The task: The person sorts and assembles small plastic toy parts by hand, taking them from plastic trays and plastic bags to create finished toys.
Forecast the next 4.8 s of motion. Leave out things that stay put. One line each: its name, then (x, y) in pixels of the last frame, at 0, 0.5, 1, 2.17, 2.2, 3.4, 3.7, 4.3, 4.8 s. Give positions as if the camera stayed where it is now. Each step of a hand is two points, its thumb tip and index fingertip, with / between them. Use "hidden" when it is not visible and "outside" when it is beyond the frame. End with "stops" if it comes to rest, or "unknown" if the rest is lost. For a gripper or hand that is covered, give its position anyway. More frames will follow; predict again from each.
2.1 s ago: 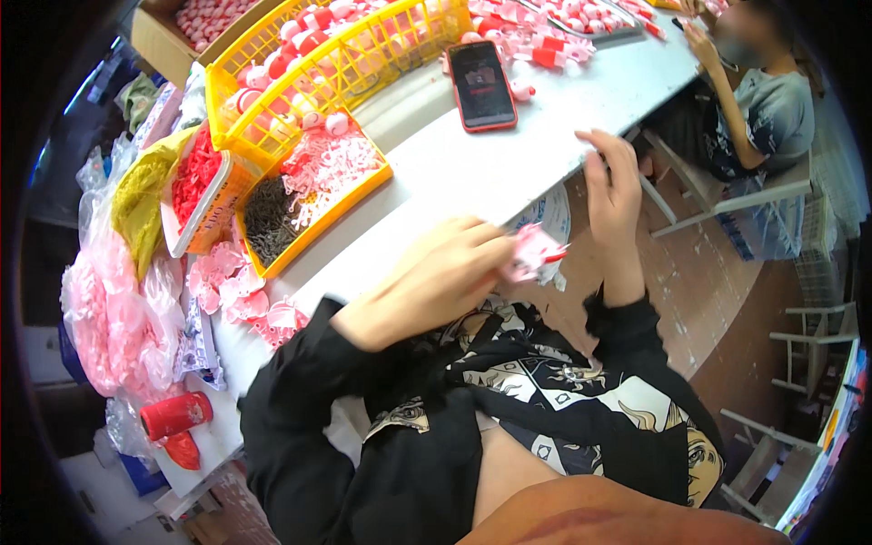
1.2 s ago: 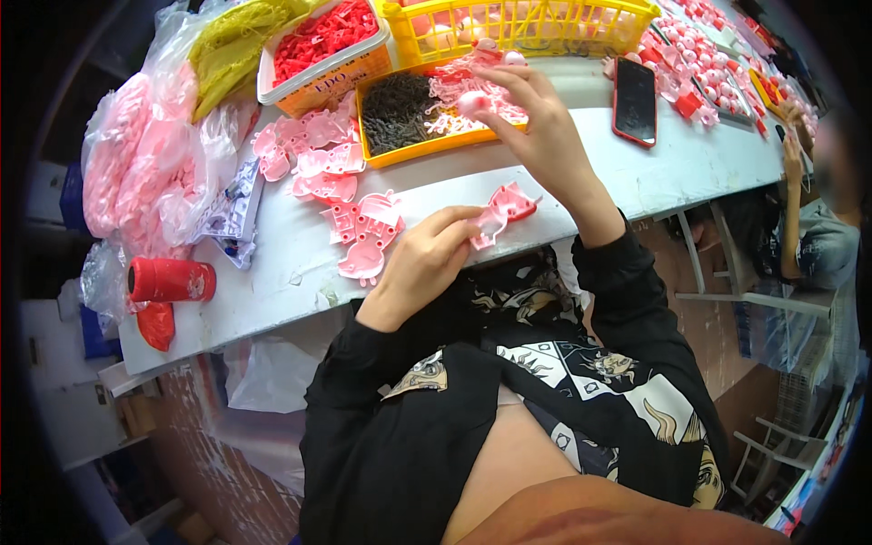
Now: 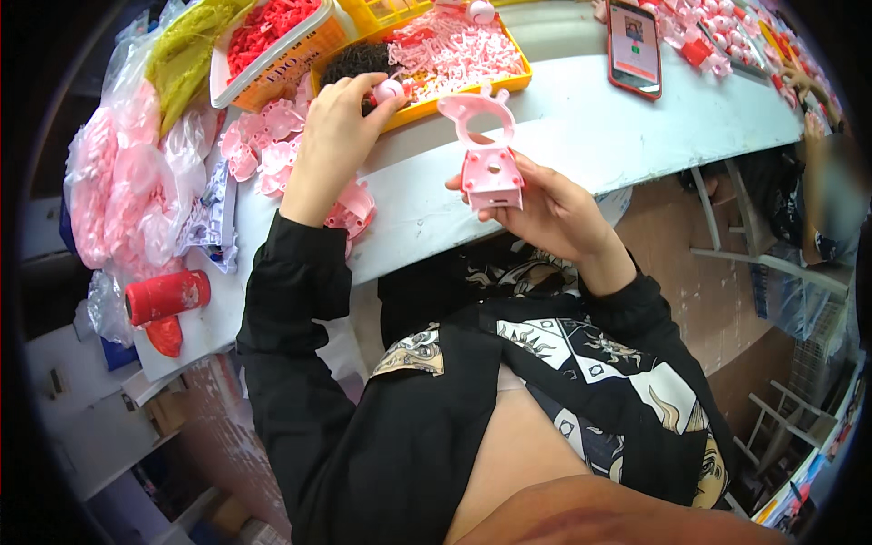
small red plastic lever: hidden hidden hidden (412, 36) (413, 35) (475, 162) (486, 167) (491, 171) (479, 160)
left hand: (396, 101)/(382, 76) (332, 106)/(330, 91) (347, 263)/(349, 222) (389, 43)/(388, 33) (397, 37)/(396, 28) (465, 176)/(474, 147) (470, 178)/(475, 160) (474, 182)/(491, 158) (457, 165)/(459, 147)
right hand: (523, 150)/(466, 151) (526, 145)/(473, 141) (532, 150)/(482, 142) (519, 153)/(473, 142) (520, 153)/(474, 142) (515, 151)/(466, 150) stops

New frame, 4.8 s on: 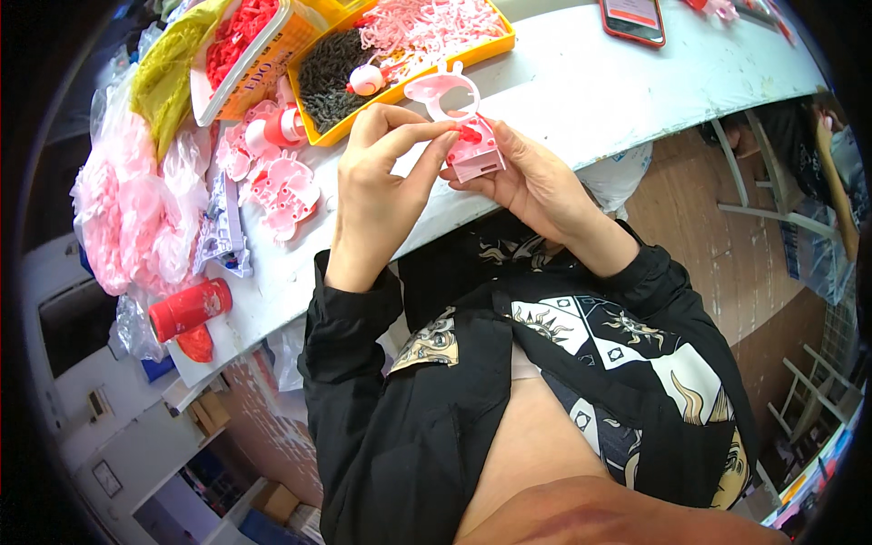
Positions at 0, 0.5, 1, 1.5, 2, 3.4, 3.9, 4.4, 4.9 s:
pink pig toy front shell: (465, 131) (474, 127) (477, 125) (468, 153) (469, 161) (484, 144) (488, 146) (488, 137) (485, 136)
pink ball with eyes and red stem: (365, 80) (365, 80) (364, 81) (408, 124) (442, 124) (466, 114) (473, 118) (479, 107) (479, 106)
small red plastic lever: (469, 135) (478, 137) (484, 135) (471, 153) (471, 163) (492, 150) (495, 154) (491, 146) (489, 146)
left hand: (447, 144)/(445, 125) (464, 149)/(463, 137) (379, 84)/(350, 67) (405, 145)/(397, 89) (431, 147)/(444, 99) (472, 170)/(470, 156) (479, 171)/(476, 159) (461, 147)/(463, 134) (381, 75)/(370, 75)
right hand: (507, 117)/(454, 125) (514, 115)/(462, 118) (516, 118)/(466, 116) (507, 139)/(456, 130) (504, 142)/(451, 139) (512, 131)/(466, 132) (520, 135)/(471, 139) (526, 127)/(476, 128) (521, 132)/(468, 131)

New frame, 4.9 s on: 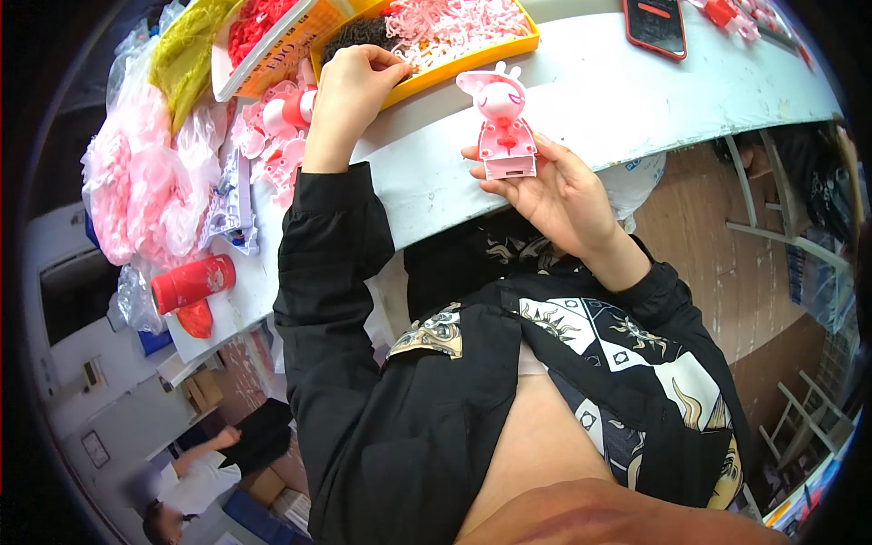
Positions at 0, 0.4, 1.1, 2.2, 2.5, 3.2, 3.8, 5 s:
pink pig toy front shell: (504, 132) (500, 131) (499, 142) (500, 137) (508, 125) (478, 116) (506, 120) (494, 138)
pink ball with eyes and red stem: (500, 102) (495, 100) (492, 97) (494, 109) (502, 99) (484, 88) (500, 87) (496, 107)
tiny pink toy arm: (410, 65) (414, 64) (517, 122) (526, 138) hidden hidden (539, 118) (523, 137)
left hand: (405, 64)/(394, 63) (407, 69)/(402, 59) (495, 129)/(500, 112) (507, 130)/(473, 122) (521, 117)/(487, 105) (487, 159)/(476, 150) (373, 94)/(370, 74) (374, 63)/(373, 34)
right hand: (540, 131)/(487, 125) (537, 130)/(484, 123) (533, 133)/(483, 125) (531, 140)/(483, 125) (545, 134)/(500, 117) (549, 129)/(510, 115) (540, 123)/(490, 117) (529, 139)/(484, 133)

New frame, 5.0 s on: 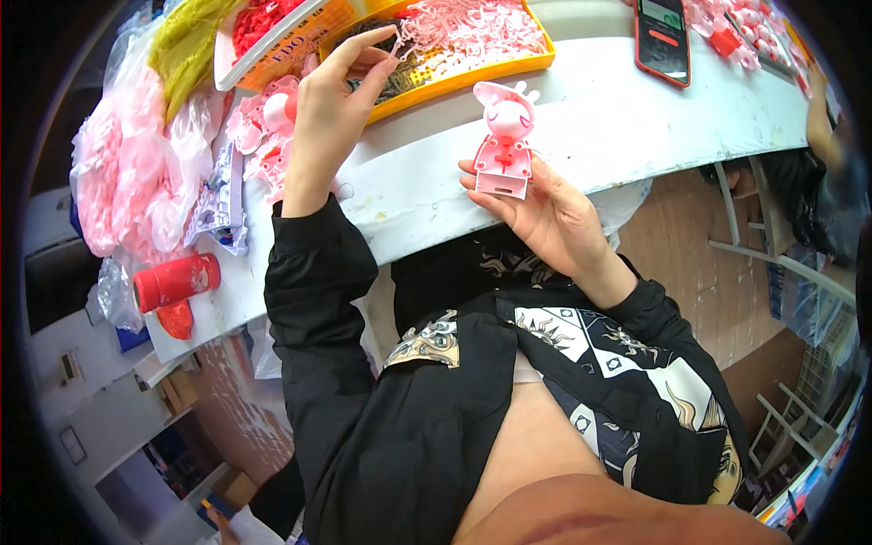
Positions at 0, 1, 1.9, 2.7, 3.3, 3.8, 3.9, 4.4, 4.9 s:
tiny pink toy arm: (533, 151) (526, 156) (525, 150) (549, 145) (544, 150) (543, 154) (543, 154) (535, 154) (528, 154)
tiny pink toy arm: (398, 44) (468, 146) (470, 150) (486, 139) (483, 145) (481, 148) (481, 148) hidden hidden
small dark metal spring: hidden hidden hidden hidden hidden hidden hidden (399, 52) (501, 149)
left hand: (388, 63)/(391, 34) (457, 161)/(455, 142) (443, 175)/(465, 149) (378, 112)/(388, 93) (408, 65)/(403, 56) (423, 58)/(418, 52) (418, 62)/(414, 57) (393, 51)/(391, 47) (465, 163)/(486, 145)
right hand: (539, 153)/(493, 144) (532, 156)/(487, 147) (537, 154)/(482, 150) (559, 151)/(501, 136) (554, 159)/(500, 140) stops

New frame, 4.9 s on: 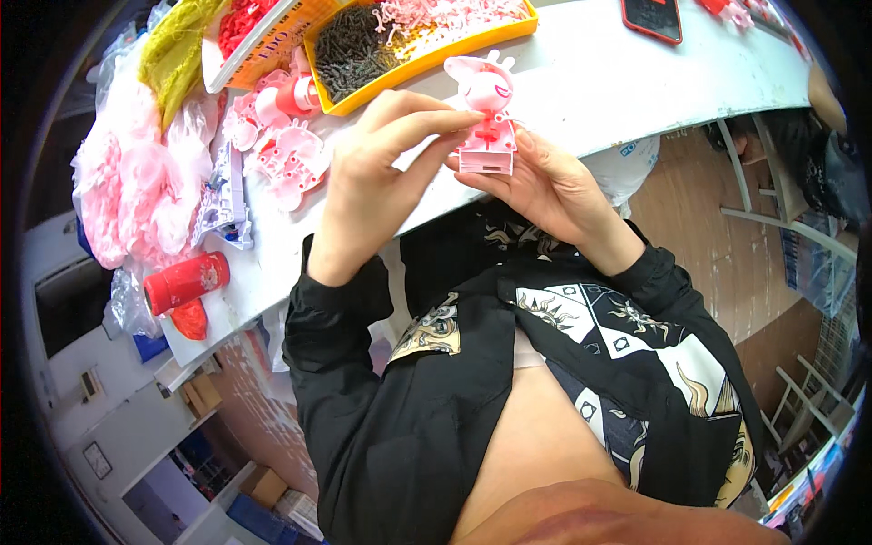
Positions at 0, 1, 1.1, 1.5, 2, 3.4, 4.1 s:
pink pig toy front shell: (486, 127) (496, 132) (494, 132) (492, 124) (501, 110) hidden (424, 103)
pink ball with eyes and red stem: (486, 91) (482, 96) (479, 95) (489, 91) (500, 76) hidden (427, 75)
small red plastic lever: (488, 135) (492, 132) (492, 132) (493, 130) (503, 119) hidden hidden
tiny pink toy arm: (518, 123) (521, 116) (522, 116) (523, 113) (535, 102) hidden (443, 118)
tiny pink toy arm: hidden hidden hidden (460, 120) (468, 105) hidden (398, 98)
pink and red pig toy back shell: (292, 163) (292, 163) (292, 163) (292, 163) (290, 163) (384, 150) (361, 102)
left hand: (452, 136)/(470, 115) (476, 153)/(490, 119) (474, 148)/(491, 113) (397, 143)/(391, 95) (309, 185)/(287, 163) (400, 177)/(372, 147) (386, 160)/(338, 111)
right hand: (525, 127)/(476, 116) (532, 136)/(479, 123) (531, 135)/(479, 123) (533, 125)/(477, 115) (542, 111)/(481, 106) unknown

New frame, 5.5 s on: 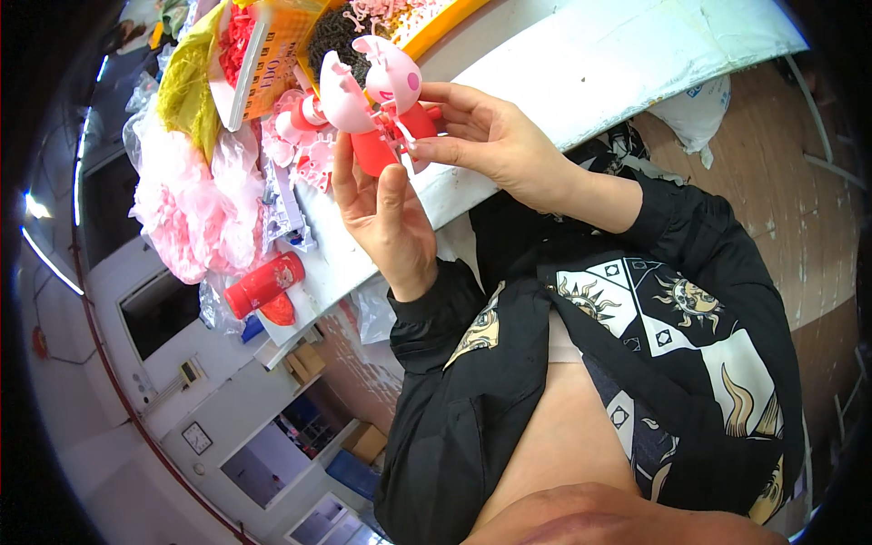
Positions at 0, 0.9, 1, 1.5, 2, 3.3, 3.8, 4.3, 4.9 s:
pink pig toy front shell: (401, 101) (403, 103) (404, 100) (406, 100) (406, 94) (562, 265) (562, 281) (558, 248) (592, 205)
tiny pink toy arm: (405, 132) (395, 130) (394, 126) (397, 117) (418, 113) (550, 256) (564, 270) (539, 241) (617, 212)
pink and red pig toy back shell: (357, 120) (366, 110) (367, 106) (371, 101) (382, 97) (553, 253) (550, 268) (539, 242) hidden
left hand: (388, 169)/(336, 132) (371, 163)/(339, 118) (372, 160)/(340, 116) (373, 156)/(342, 115) (407, 150)/(356, 112) (554, 292)/(542, 247) (560, 300)/(550, 264) (545, 275)/(540, 240) (595, 237)/(595, 202)
right hand: (420, 157)/(402, 94) (418, 147)/(401, 97) (419, 146)/(402, 96) (419, 139)/(402, 94) (421, 139)/(408, 85) (581, 269)/(574, 232) (585, 290)/(577, 256) (577, 249)/(569, 223) (602, 161)/(581, 153)

